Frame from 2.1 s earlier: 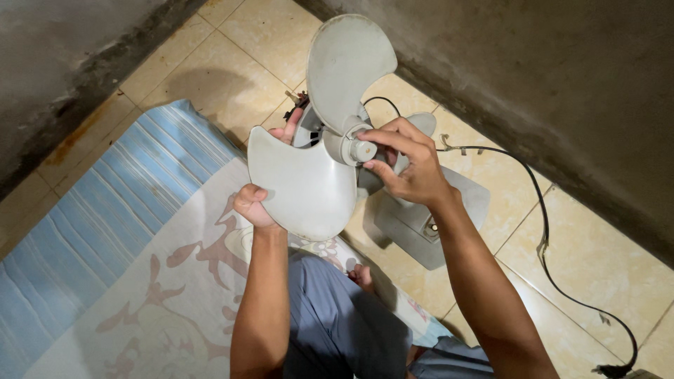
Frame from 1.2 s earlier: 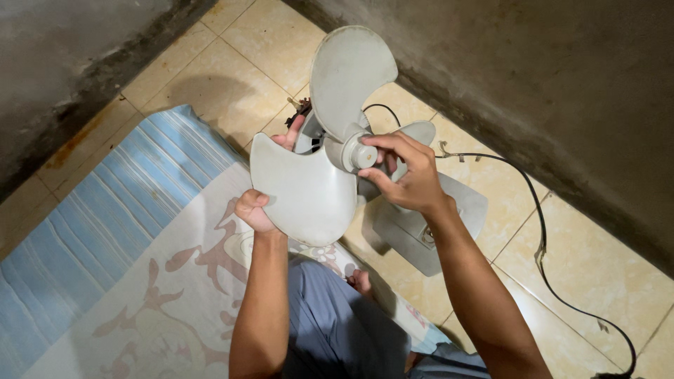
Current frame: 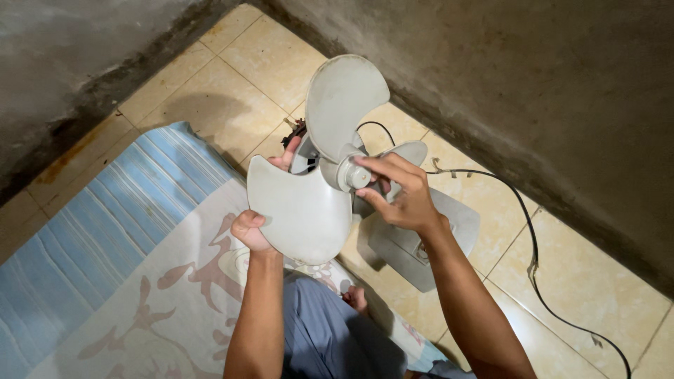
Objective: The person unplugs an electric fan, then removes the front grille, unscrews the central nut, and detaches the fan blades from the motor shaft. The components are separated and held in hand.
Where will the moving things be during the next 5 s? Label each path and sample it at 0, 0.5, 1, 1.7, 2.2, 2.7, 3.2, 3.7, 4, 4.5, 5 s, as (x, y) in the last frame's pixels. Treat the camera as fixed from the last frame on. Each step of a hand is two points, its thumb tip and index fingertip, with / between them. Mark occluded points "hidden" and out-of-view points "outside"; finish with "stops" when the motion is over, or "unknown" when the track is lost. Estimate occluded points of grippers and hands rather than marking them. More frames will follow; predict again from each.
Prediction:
left hand: (259, 222)/(278, 155) (260, 223)/(281, 157) (263, 224)/(282, 159) (264, 225)/(285, 159) (263, 226)/(283, 160) (263, 226)/(283, 161) (263, 226)/(282, 161) (266, 224)/(283, 160) (273, 222)/(283, 156) (278, 237)/(279, 153) (271, 241)/(276, 157)
right hand: (358, 193)/(358, 160) (356, 196)/(365, 155) (354, 192)/(371, 166) (355, 195)/(365, 162) (358, 196)/(361, 165) (357, 200)/(368, 159) (355, 196)/(366, 164) (354, 195)/(361, 162) (353, 190)/(366, 159) (353, 193)/(367, 155) (351, 195)/(368, 164)

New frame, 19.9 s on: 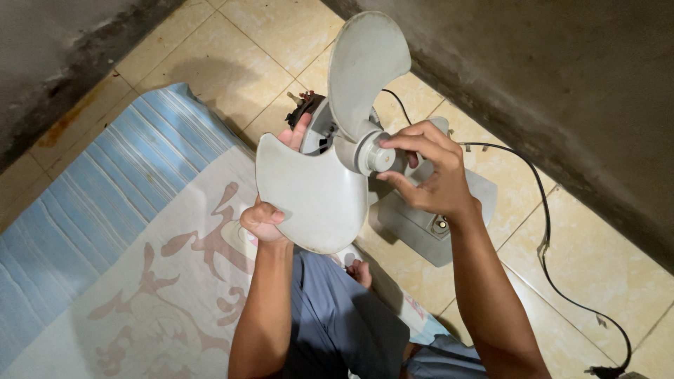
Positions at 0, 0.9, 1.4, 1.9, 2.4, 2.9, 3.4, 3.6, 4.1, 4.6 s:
right hand: (376, 175)/(383, 145) (375, 177)/(389, 145) (380, 180)/(390, 136) (372, 175)/(395, 148) (378, 179)/(385, 145) (375, 182)/(396, 144) (381, 175)/(390, 146) (378, 175)/(395, 148) (381, 176)/(389, 142) (382, 177)/(397, 147)

